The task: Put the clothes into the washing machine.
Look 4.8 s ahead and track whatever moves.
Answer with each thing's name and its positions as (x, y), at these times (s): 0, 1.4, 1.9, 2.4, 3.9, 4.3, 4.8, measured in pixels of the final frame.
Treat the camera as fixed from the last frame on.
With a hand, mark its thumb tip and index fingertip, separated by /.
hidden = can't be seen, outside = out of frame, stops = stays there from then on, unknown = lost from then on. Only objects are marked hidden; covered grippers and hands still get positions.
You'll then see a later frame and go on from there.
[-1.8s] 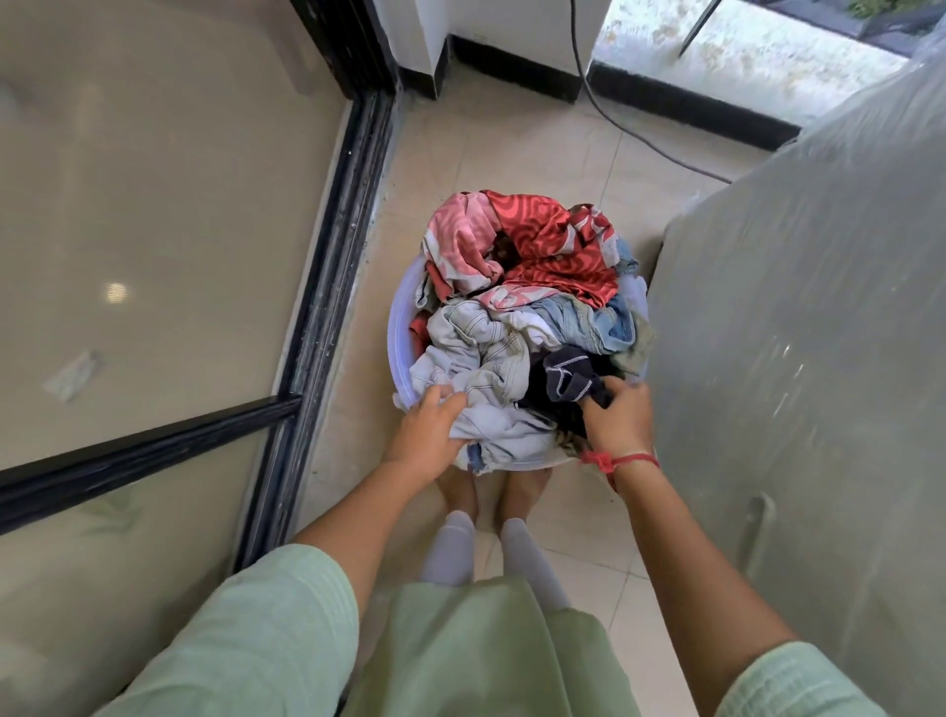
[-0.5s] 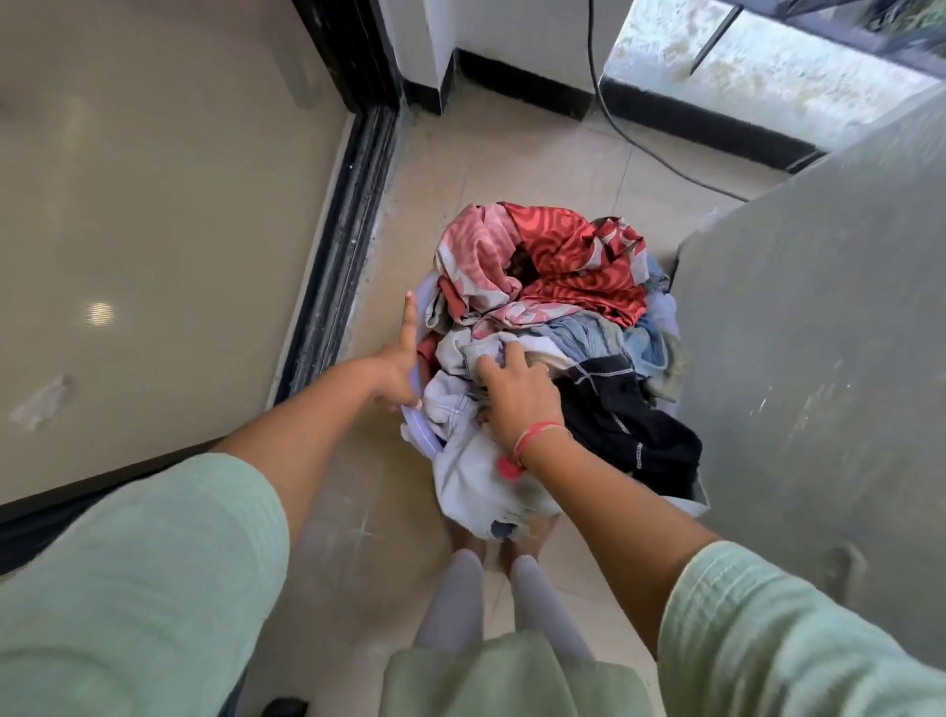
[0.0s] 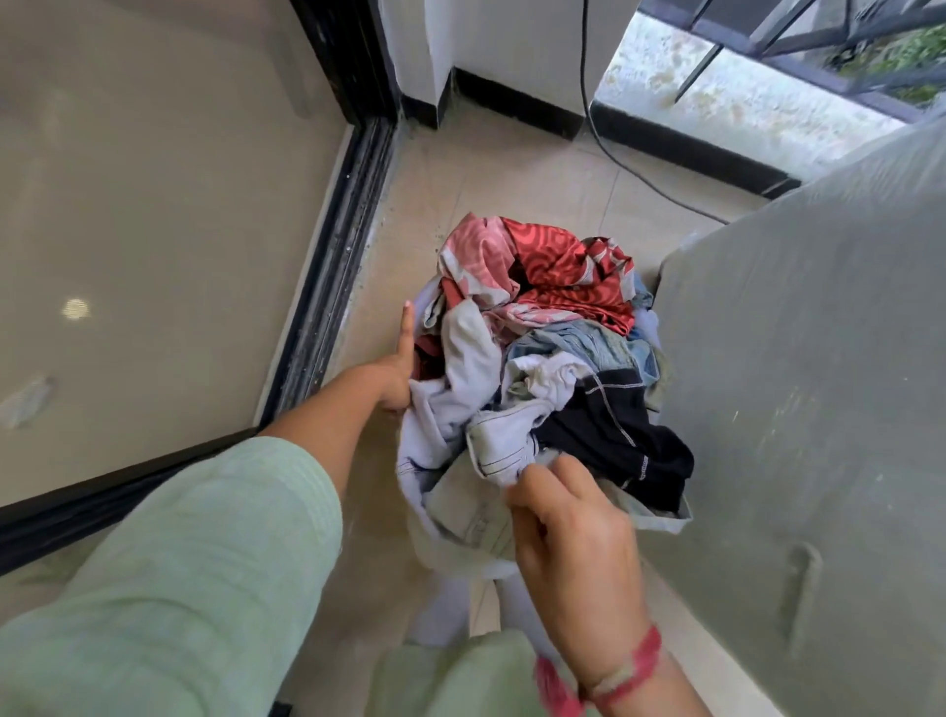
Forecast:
light grey-beige trousers: (470, 444) (504, 605) hidden hidden hidden hidden hidden
left hand: (413, 399)/(395, 306) (386, 477)/(383, 433) unknown
right hand: (535, 501)/(531, 510) (527, 574)/(537, 488) unknown

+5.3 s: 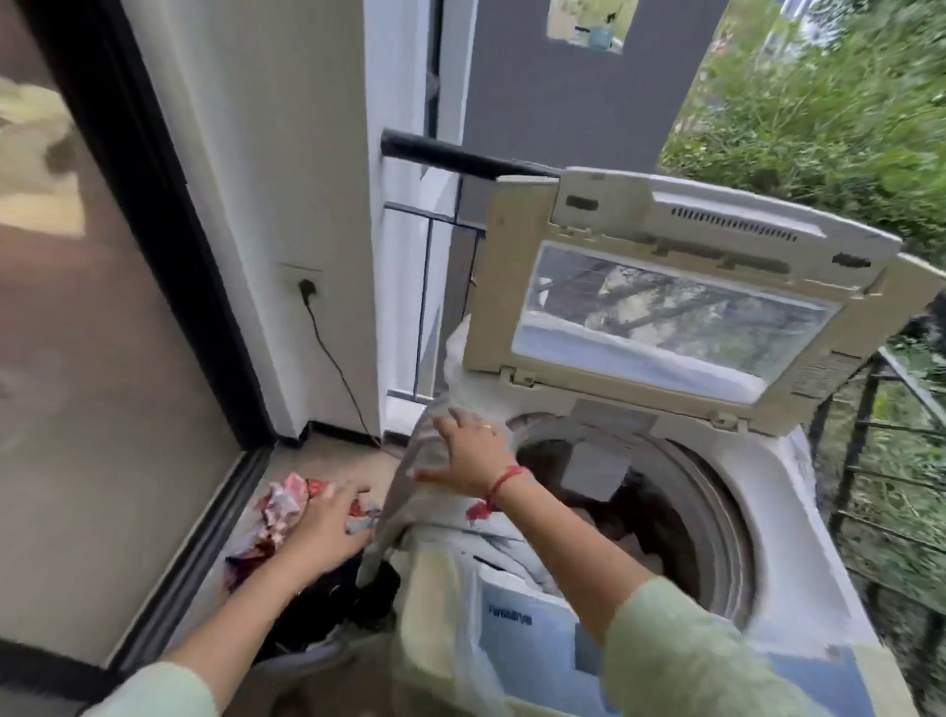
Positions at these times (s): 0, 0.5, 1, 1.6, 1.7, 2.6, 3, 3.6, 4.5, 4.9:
light grey-beige trousers: (451, 510) (419, 469) (576, 455) (577, 533) (577, 533) (577, 585) (558, 605) (583, 564) stops
left hand: (375, 533)/(369, 486) (347, 532)/(342, 497) (413, 485)/(438, 445) (528, 480)/(538, 460) (545, 496)/(555, 475) (568, 591)/(549, 529) (534, 629)/(532, 560) (584, 523)/(567, 494) (147, 592)/(139, 544) (140, 593)/(148, 554)
right hand: (409, 470)/(435, 415) (457, 411)/(455, 415) (661, 519)/(645, 503) (597, 564)/(588, 548) (601, 570)/(593, 553) (594, 606)/(598, 535) (581, 610)/(581, 564) (605, 487)/(602, 488) (300, 496)/(292, 482) (253, 547)/(260, 533)

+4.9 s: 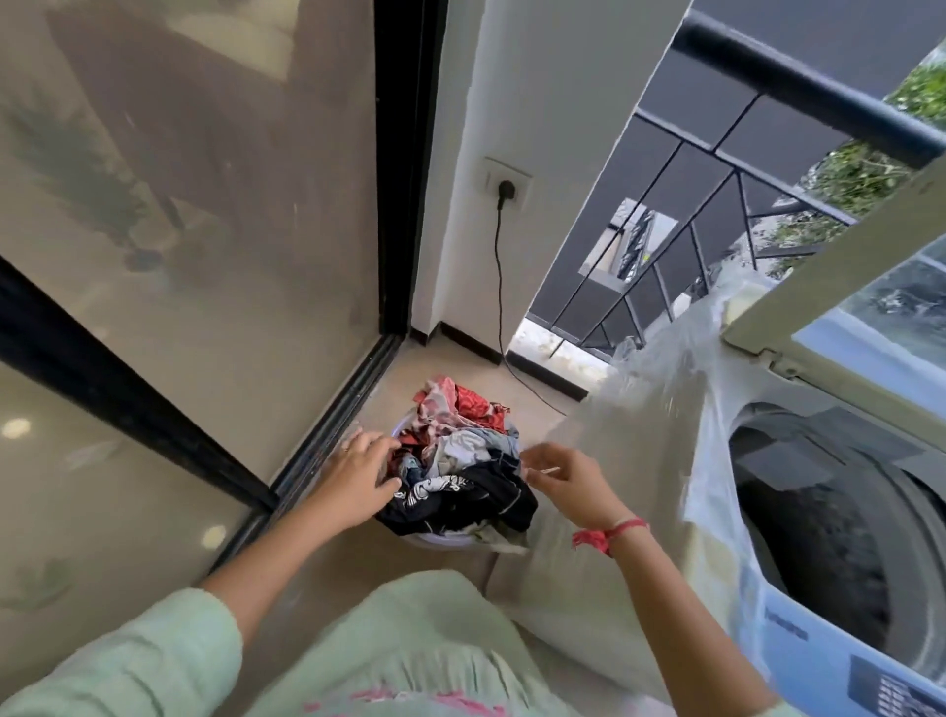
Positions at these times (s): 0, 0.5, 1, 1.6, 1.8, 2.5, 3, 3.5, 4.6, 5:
black shirt with white print: (455, 498) (455, 498) (442, 526) (446, 511) (452, 496) (589, 328) (763, 341) outside (909, 462) (762, 546)
left hand: (399, 475)/(397, 439) (380, 504)/(379, 478) (412, 505)/(419, 498) (395, 499)/(399, 491) (401, 477)/(414, 464) (541, 271)/(553, 257) (871, 229)/(860, 212) outside outside (793, 583)/(770, 564)
right hand: (520, 472)/(517, 457) (483, 513)/(476, 489) (486, 504)/(479, 489) (491, 494)/(483, 484) (514, 485)/(505, 469) (742, 316)/(720, 273) outside outside outside (935, 647)/(910, 634)

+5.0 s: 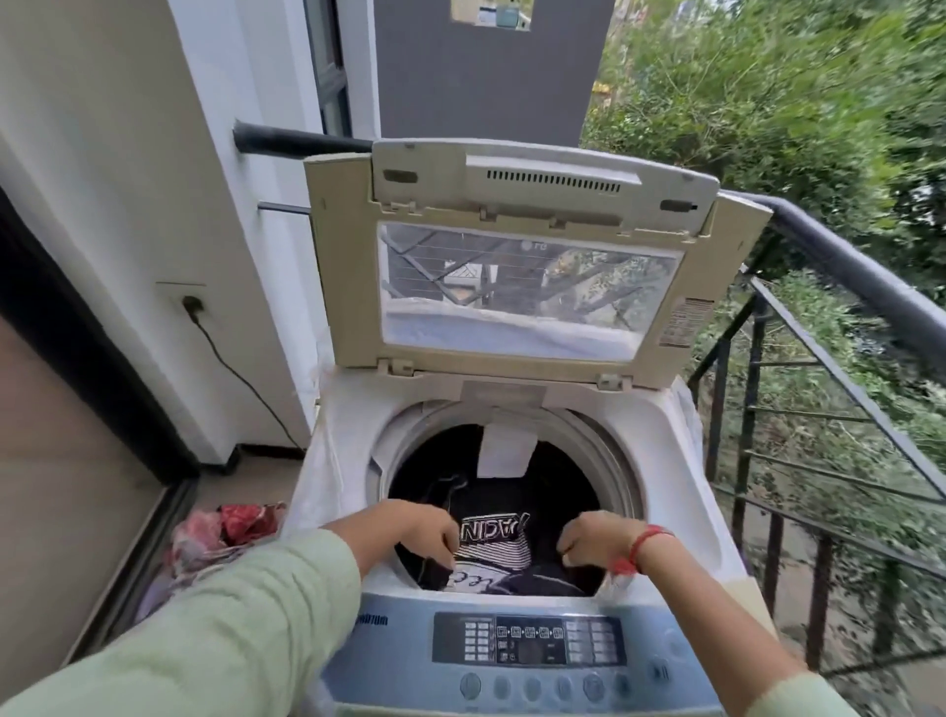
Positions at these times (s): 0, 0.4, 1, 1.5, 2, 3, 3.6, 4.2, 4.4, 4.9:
plain black trousers: (225, 626) (225, 626) (225, 626) (231, 620) (195, 569) (45, 370) (31, 236) (424, 472) (449, 490) (505, 463)
left hand: (451, 563)/(448, 553) (344, 452)/(354, 448) (18, 644)/(29, 633) (113, 657)/(128, 654) (151, 630)/(174, 555) (14, 321)/(12, 312) unknown
right hand: (568, 559)/(566, 555) (455, 459)/(444, 453) (160, 561)/(165, 543) (217, 653)/(249, 567) (226, 567)/(221, 561) (179, 491)/(233, 450) (316, 252)/(279, 204) (455, 488)/(485, 386) (475, 483)/(463, 435) (604, 440)/(577, 429)

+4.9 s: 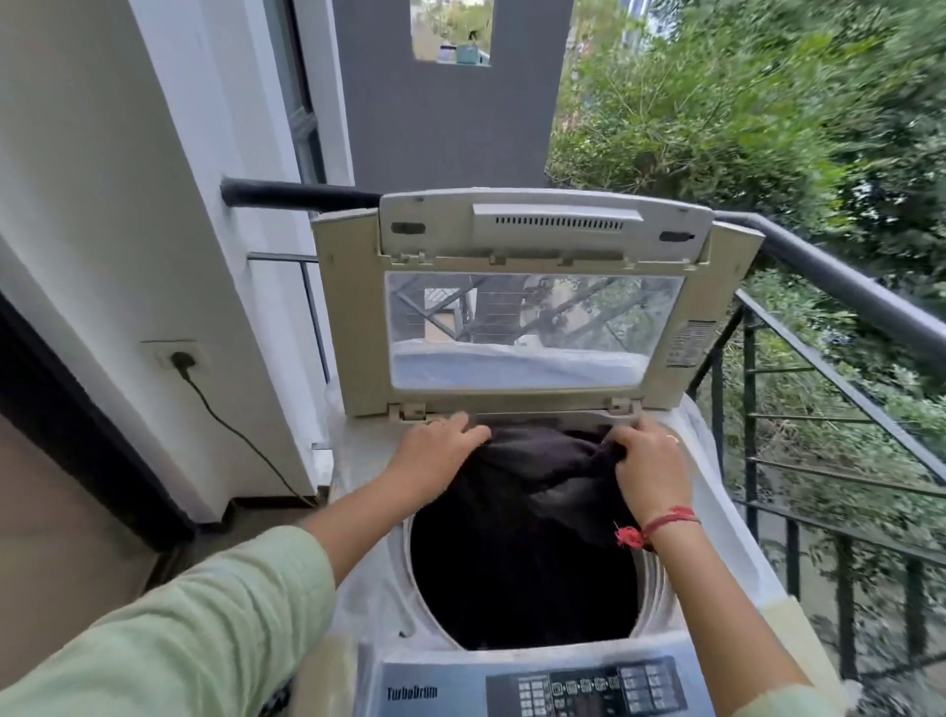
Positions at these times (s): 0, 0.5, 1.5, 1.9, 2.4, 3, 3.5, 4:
plain black trousers: (532, 503) (526, 558) stops
brown checked cloth: hidden hidden outside outside outside (219, 657) (69, 549) outside
white leggings: (213, 680) (213, 680) (213, 680) (213, 680) (199, 687) (184, 713) (34, 652) outside
left hand: (452, 461)/(475, 444) (474, 552)/(473, 537) outside outside (169, 695)/(168, 653) (149, 707)/(131, 703) (11, 586)/outside outside
right hand: (629, 470)/(600, 460) (556, 561)/(553, 542) (164, 615)/(139, 608) (177, 682)/(176, 679) outside (256, 673)/(246, 674) (144, 521)/(128, 534) (131, 375)/(64, 348)

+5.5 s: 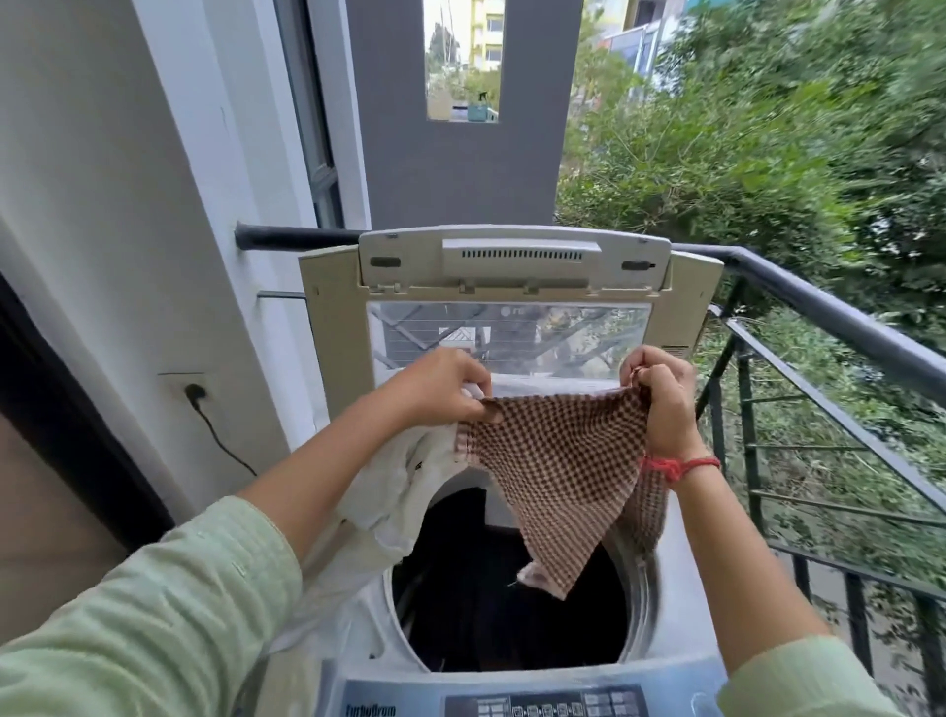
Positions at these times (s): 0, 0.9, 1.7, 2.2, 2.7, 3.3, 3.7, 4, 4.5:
brown checked cloth: (565, 473) (447, 630) (447, 630) (447, 630) hidden hidden hidden hidden hidden
white leggings: (387, 495) (301, 465) (318, 363) (524, 430) (524, 481) (501, 591) (489, 606) stops
left hand: (505, 415)/(488, 405) (338, 314)/(306, 342) (203, 158)/(224, 208) (424, 355)/(418, 311) (411, 376)/(421, 365) (449, 618)/(442, 599) (438, 630)/(429, 618) (413, 512)/(414, 489) (8, 662)/outside
right hand: (638, 373)/(621, 387) (351, 450)/(338, 455) (467, 349)/(454, 340) (774, 293)/(770, 260) (673, 397)/(653, 391) (561, 642)/(549, 624) (531, 604)/(523, 590) (502, 532)/(496, 517) (194, 605)/(192, 590)

